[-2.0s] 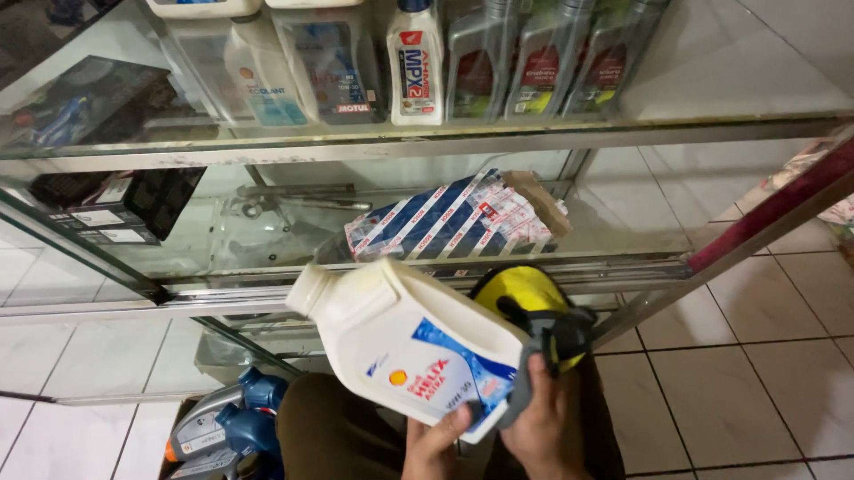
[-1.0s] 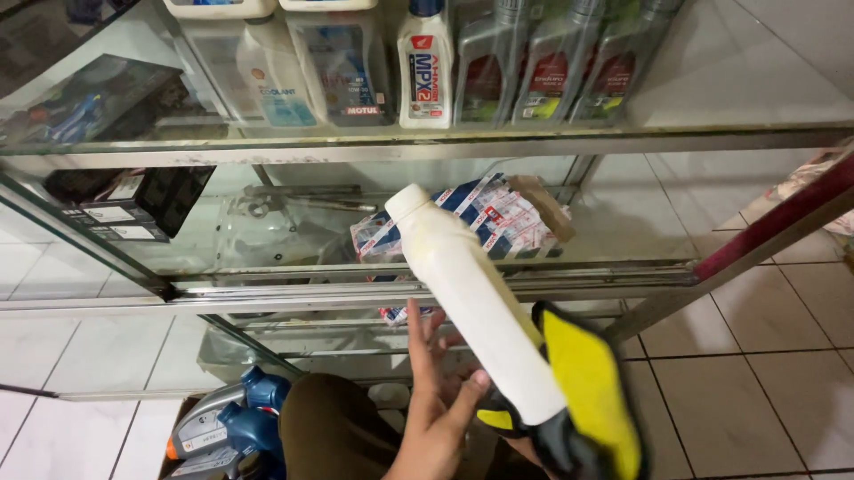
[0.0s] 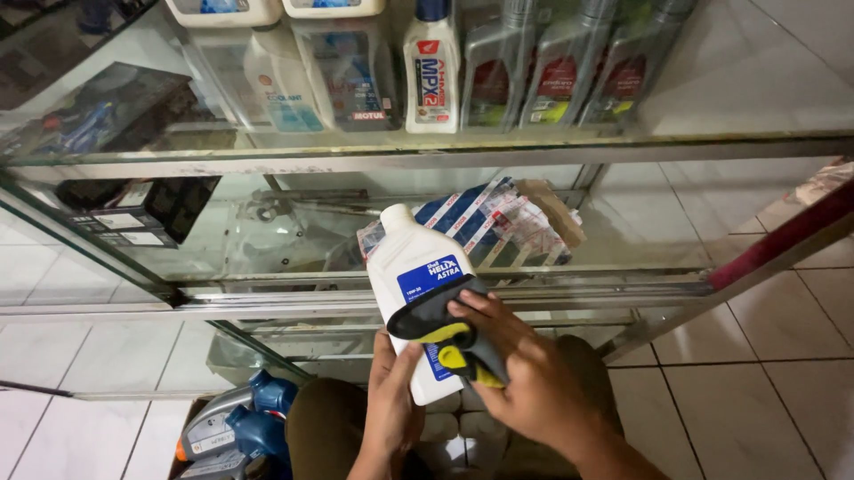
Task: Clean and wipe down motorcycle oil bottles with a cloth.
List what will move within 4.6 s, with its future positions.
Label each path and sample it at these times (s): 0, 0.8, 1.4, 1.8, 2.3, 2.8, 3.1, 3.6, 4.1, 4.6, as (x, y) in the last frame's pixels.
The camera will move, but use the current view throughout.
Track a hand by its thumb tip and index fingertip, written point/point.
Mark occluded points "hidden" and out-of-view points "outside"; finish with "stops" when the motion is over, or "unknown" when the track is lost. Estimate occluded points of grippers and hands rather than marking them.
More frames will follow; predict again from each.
white Shell Helix oil bottle: (424, 300) (462, 269) (449, 319) (444, 329) (444, 333) (443, 334) (445, 334) (447, 335) (448, 334) (438, 320)
grey and yellow cloth: (451, 331) (388, 312) (428, 254) (429, 261) (428, 258) (428, 256) (430, 258) (431, 258) (433, 258) (426, 248)
left hand: (421, 346)/(414, 314) (441, 375)/(446, 354) (449, 373)/(452, 341) (439, 375)/(447, 343) (438, 373)/(446, 340) (438, 373)/(447, 340) (439, 374)/(449, 343) (440, 374)/(451, 341) (439, 375)/(449, 342) (445, 368)/(449, 340)
right hand: (471, 371)/(453, 326) (390, 373)/(381, 291) (412, 309)/(402, 260) (411, 334)/(406, 264) (411, 329)/(405, 264) (412, 328)/(405, 264) (413, 327)/(407, 264) (414, 323)/(408, 263) (415, 323)/(409, 265) (411, 291)/(403, 244)

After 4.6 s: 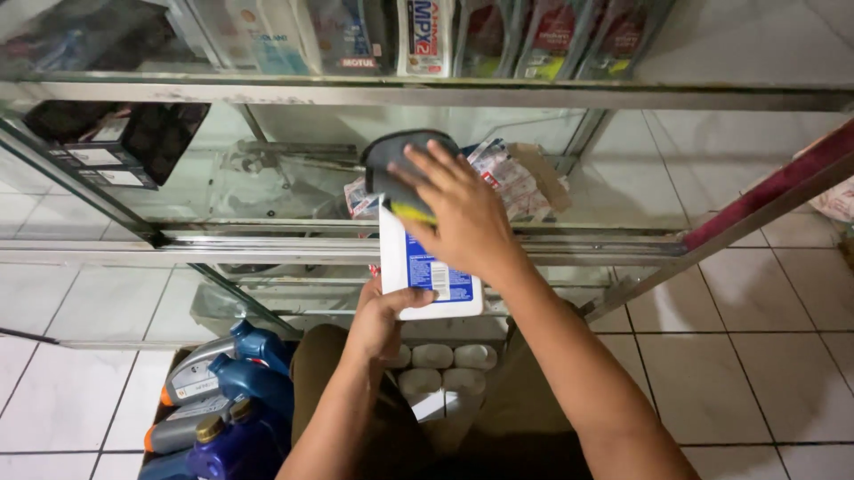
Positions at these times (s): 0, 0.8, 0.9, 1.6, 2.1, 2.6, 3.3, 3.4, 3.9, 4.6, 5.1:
white Shell Helix oil bottle: (422, 253) (421, 238) (423, 239) (419, 212) (419, 212) (419, 201) (442, 206) (437, 243) (424, 223) (416, 229) (425, 260)
grey and yellow cloth: (411, 176) (411, 218) (432, 202) (409, 225) (416, 213) (419, 203) (392, 227) (376, 170) (430, 180) (435, 248) (538, 330)
left hand: (426, 298)/(431, 274) (418, 292)/(421, 274) (421, 291)/(425, 275) (413, 284)/(419, 255) (406, 297)/(414, 269) (412, 286)/(421, 259) (425, 296)/(416, 276) (433, 295)/(429, 270) (405, 265)/(427, 266) (411, 291)/(426, 284) (464, 316)/(446, 283)
right hand: (395, 219)/(389, 172) (410, 267)/(391, 233) (426, 251)/(412, 218) (418, 266)/(402, 221) (423, 269)/(402, 223) (424, 256)/(404, 209) (375, 274)/(363, 232) (366, 233)/(356, 196) (421, 224)/(418, 185) (430, 295)/(423, 252) (483, 407)/(473, 386)

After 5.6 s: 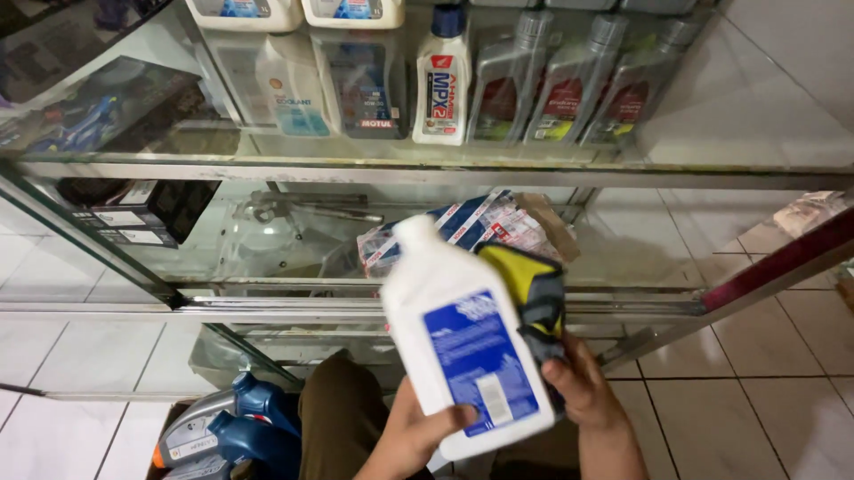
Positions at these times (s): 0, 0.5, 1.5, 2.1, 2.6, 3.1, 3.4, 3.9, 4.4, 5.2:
white Shell Helix oil bottle: (464, 341) (495, 325) (438, 306) (451, 320) (456, 280) (450, 291) (455, 298) (448, 299) (448, 311) (455, 296)
grey and yellow cloth: (531, 300) (583, 297) (477, 290) (415, 267) (438, 318) (458, 302) (519, 354) (458, 306) (438, 234) (446, 302)
left hand: (473, 422)/(473, 370) (510, 421)/(425, 330) (440, 388)/(432, 313) (438, 389)/(440, 349) (433, 369)/(426, 319) (444, 365)/(442, 315) stops
right hand: (557, 361)/(526, 331) (514, 355)/(534, 319) (438, 348)/(488, 279) (412, 321)/(396, 279) (455, 381)/(438, 335) (461, 357)/(455, 306) (566, 408)/(552, 374) (431, 367)/(434, 283) (430, 267)/(422, 221) (435, 335)/(419, 286)

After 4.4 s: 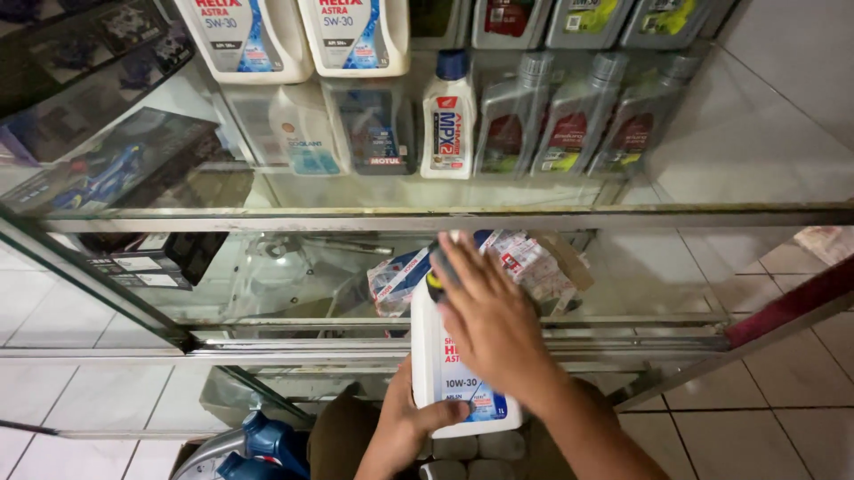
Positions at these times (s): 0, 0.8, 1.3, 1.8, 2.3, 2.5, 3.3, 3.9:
white Shell Helix oil bottle: (459, 347) (466, 331) (486, 363) (470, 367) (523, 418) (546, 413) (503, 435) (477, 447)
grey and yellow cloth: (446, 271) (456, 341) (569, 339) (534, 459) (606, 422) (616, 395) (577, 334) (530, 371)
left hand: (461, 411)/(456, 350) (458, 410)/(457, 348) (460, 448)/(474, 383) (448, 463)/(470, 385) outside/(463, 386) (474, 474)/(441, 400) outside/(474, 378) (489, 457)/(468, 384)
right hand: (439, 305)/(430, 259) (446, 376)/(428, 325) (558, 362)/(565, 312) (535, 436)/(530, 380) (552, 452)/(546, 369) (547, 472)/(595, 380) (563, 365)/(618, 304) (548, 387)/(519, 357)

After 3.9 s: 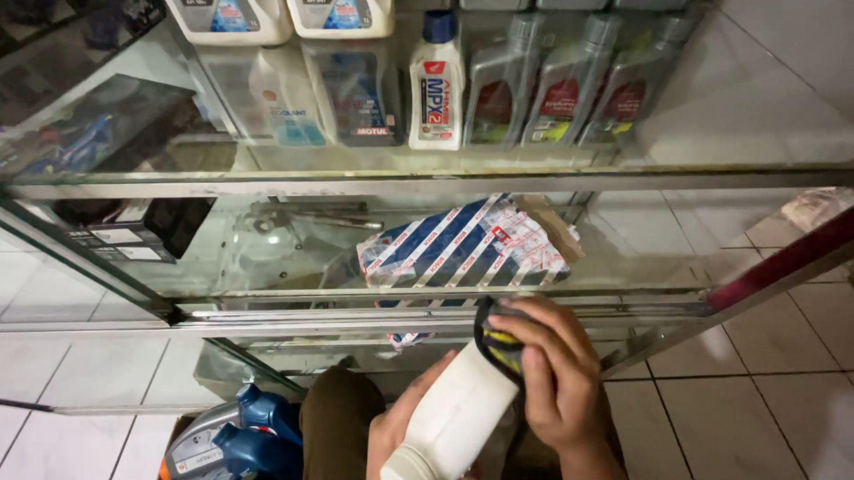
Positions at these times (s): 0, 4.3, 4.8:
white Shell Helix oil bottle: (456, 413) (450, 392) (446, 332)
grey and yellow cloth: (504, 337) (568, 339) (506, 439)
left hand: (467, 421)/(448, 354) (370, 459)/(379, 371) (442, 433)/(443, 347)
right hand: (521, 351)/(494, 325) (562, 388)/(538, 319) (498, 431)/(514, 378)

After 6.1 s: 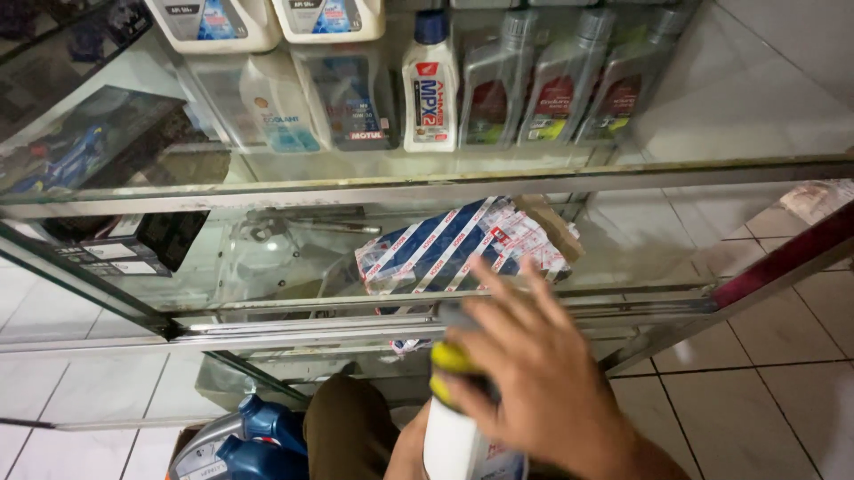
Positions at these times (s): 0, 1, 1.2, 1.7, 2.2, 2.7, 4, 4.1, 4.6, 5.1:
white Shell Helix oil bottle: (460, 433) (446, 376) (428, 363) (487, 394) (467, 396) (432, 347) (442, 366) (433, 367) (425, 341) (450, 380)
grey and yellow cloth: (460, 357) (508, 319) (508, 373) (518, 290) (482, 289) (425, 427) (584, 366) (570, 376) (481, 436) (507, 399)
left hand: (434, 412)/(460, 386) (446, 444)/(437, 380) (439, 436)/(422, 374) (458, 446)/(461, 386) (460, 460)/(457, 379) (415, 427)/(410, 363) (444, 408)/(456, 368) (440, 408)/(448, 367) (431, 396)/(428, 348) (447, 463)/(451, 372)
right hand: (439, 385)/(448, 336) (495, 345)/(497, 326) (482, 405)/(499, 376) (507, 291)/(487, 267) (462, 320)/(466, 274) (431, 446)/(422, 410) (507, 391)/(554, 349) (484, 414)/(528, 383) (476, 442)/(482, 418) unknown

